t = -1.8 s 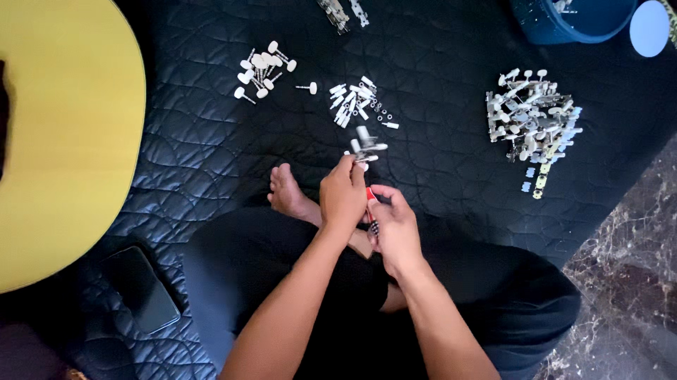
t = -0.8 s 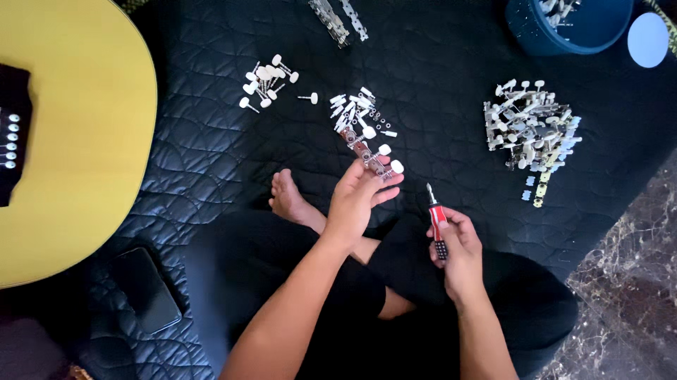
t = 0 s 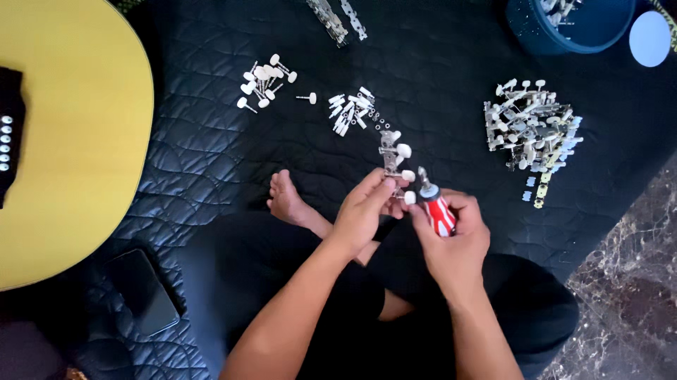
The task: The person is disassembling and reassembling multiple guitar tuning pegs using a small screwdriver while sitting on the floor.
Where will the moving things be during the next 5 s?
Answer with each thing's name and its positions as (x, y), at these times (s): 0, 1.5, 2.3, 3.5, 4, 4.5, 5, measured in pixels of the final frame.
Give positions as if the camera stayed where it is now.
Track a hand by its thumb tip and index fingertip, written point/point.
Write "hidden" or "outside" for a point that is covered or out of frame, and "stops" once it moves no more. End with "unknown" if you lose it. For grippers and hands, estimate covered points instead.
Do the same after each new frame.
red and white screwdriver: (436, 209) (435, 190) (379, 171) stops
metal tuner strip with three white pegs: (392, 167) (408, 163) (424, 170) (430, 172) (427, 166) (432, 170) (415, 156)
left hand: (392, 182)/(407, 181) (405, 201)/(408, 167) (407, 205)/(421, 175) (411, 209)/(425, 180) (407, 206)/(419, 178) (414, 210)/(425, 180) (403, 198)/(411, 168)
right hand: (412, 208)/(440, 204) (424, 199)/(433, 193) (435, 192)/(425, 219) (438, 207)/(430, 207) (424, 214)/(432, 199) (427, 214)/(434, 198) (452, 195)/(435, 187)

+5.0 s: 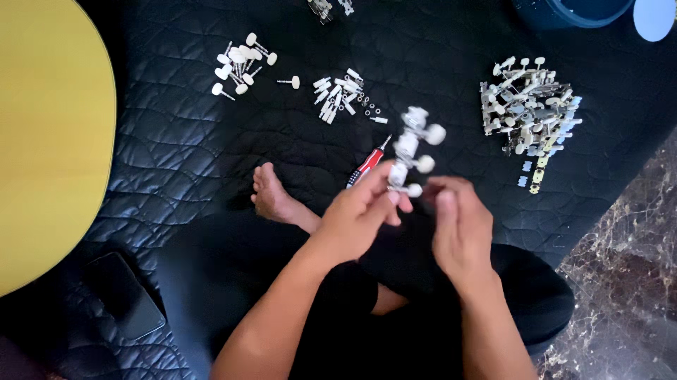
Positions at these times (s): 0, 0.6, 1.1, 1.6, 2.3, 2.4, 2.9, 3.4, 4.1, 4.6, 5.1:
red and white screwdriver: (368, 165) (390, 197) (407, 223) (407, 214) (393, 203) (386, 202) (391, 206) (378, 209) (368, 207) (392, 193) (369, 181)
metal tuner strip with three white pegs: (407, 150) (357, 129) (369, 132) (374, 135) (377, 145) (373, 150) (379, 162) (364, 175) (360, 173) (362, 151) (368, 135)
left hand: (394, 196)/(403, 162) (366, 169)/(367, 141) (366, 173)/(376, 151) (368, 177)/(377, 151) (368, 178)/(365, 152) (364, 178)/(362, 157) (363, 183)/(365, 169) (352, 190)/(353, 188) (348, 183)/(346, 185) (354, 172)/(351, 172) (354, 163)/(365, 155)
right hand: (447, 193)/(429, 183) (355, 176)/(367, 160) (406, 243)/(413, 218) (405, 233)/(411, 208) (386, 222)/(393, 200) (382, 218)/(391, 200) (386, 216)/(393, 204) (374, 214)/(379, 207) (367, 205)/(369, 205) (398, 196)/(395, 194) (385, 184)/(396, 158)

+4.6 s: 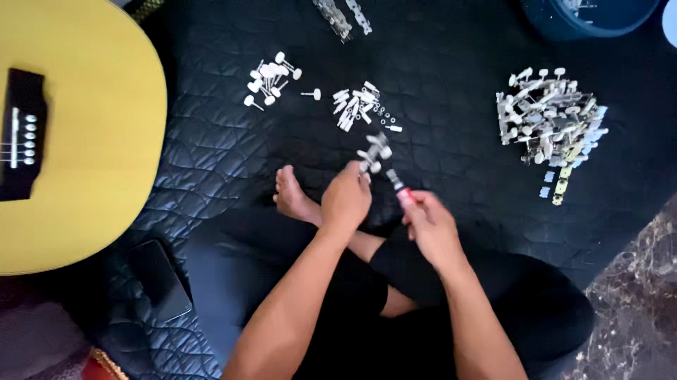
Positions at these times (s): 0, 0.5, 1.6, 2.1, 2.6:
red and white screwdriver: (405, 198) (384, 187) stops
metal tuner strip with three white pegs: (372, 155) (377, 139) (557, 113) (576, 113) (575, 114)
left hand: (364, 174)/(363, 175) (364, 165)/(375, 159) (399, 205)/(391, 201) (393, 194)/(380, 179) (381, 214)/(356, 169)
right hand: (405, 197)/(404, 197) (393, 185)/(404, 162) (560, 127)/(553, 137) (568, 123)/(561, 132) (569, 127)/(562, 132)

